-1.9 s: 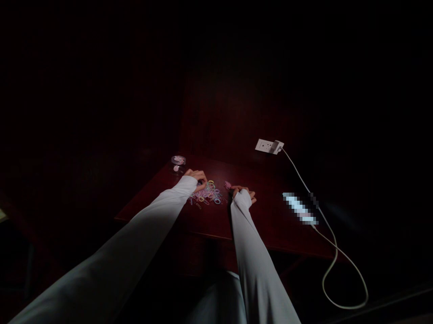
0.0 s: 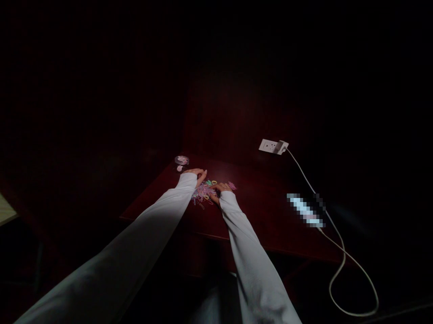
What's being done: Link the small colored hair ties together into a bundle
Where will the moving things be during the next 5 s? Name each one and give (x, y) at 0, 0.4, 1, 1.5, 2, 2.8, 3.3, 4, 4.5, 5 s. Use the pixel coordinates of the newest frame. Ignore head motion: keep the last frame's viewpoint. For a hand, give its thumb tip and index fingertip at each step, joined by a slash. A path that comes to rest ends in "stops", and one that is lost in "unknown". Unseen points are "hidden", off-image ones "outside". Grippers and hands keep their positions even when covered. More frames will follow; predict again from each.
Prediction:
left hand: (205, 170)/(202, 179) (205, 171)/(202, 179) (211, 183)/(210, 181) (211, 185)/(210, 184) (208, 186)/(207, 186) (211, 190)/(210, 188) (210, 183)/(210, 184) (210, 180)/(208, 185) (209, 180)/(205, 183) (212, 183)/(210, 185)
right hand: (209, 193)/(209, 189) (212, 187)/(210, 186) (216, 184)/(215, 189) (218, 183)/(217, 188) (218, 185)/(217, 188) (220, 183)/(218, 187) (218, 186)/(217, 187) (212, 187)/(213, 186) (211, 186)/(211, 189) (216, 182)/(214, 185)

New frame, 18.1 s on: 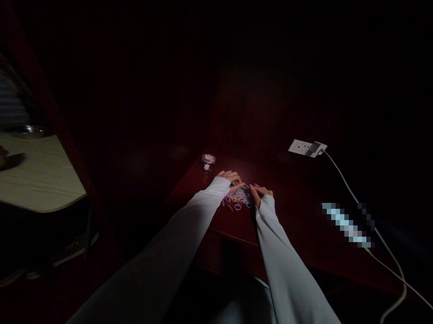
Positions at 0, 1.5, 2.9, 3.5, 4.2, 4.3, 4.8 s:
small linked hair ties: (248, 185) (243, 188) (243, 188) (244, 190) (268, 197) (269, 197) (267, 193)
right hand: (250, 185)/(248, 189) (242, 189)/(241, 195) (246, 187)/(241, 193) (243, 191)/(242, 195) (271, 196)/(267, 201) (273, 196)/(268, 202) (270, 191)/(266, 197)

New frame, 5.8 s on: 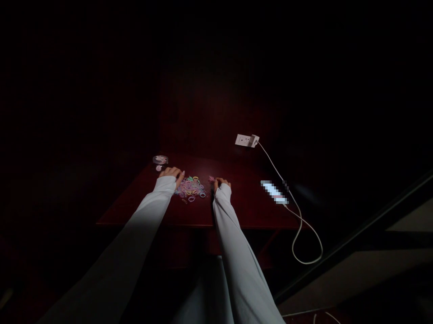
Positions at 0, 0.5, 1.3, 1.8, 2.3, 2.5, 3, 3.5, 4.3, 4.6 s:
left hand: (182, 173)/(181, 176) (174, 166)/(179, 171) (183, 168)/(187, 172) (188, 177)/(191, 177) (186, 177)/(188, 179) (187, 177)/(189, 179) (191, 180)/(192, 179) (194, 189)/(197, 183) (188, 177)/(189, 177) (190, 177)/(192, 176)
right hand: (217, 181)/(214, 180) (213, 179)/(210, 180) (195, 180)/(195, 179) (203, 171)/(201, 175) (203, 172)/(200, 180) (209, 170)/(202, 177) (234, 173)/(219, 173) (221, 169)/(210, 175) (203, 174)/(201, 179) (203, 176)/(201, 180)

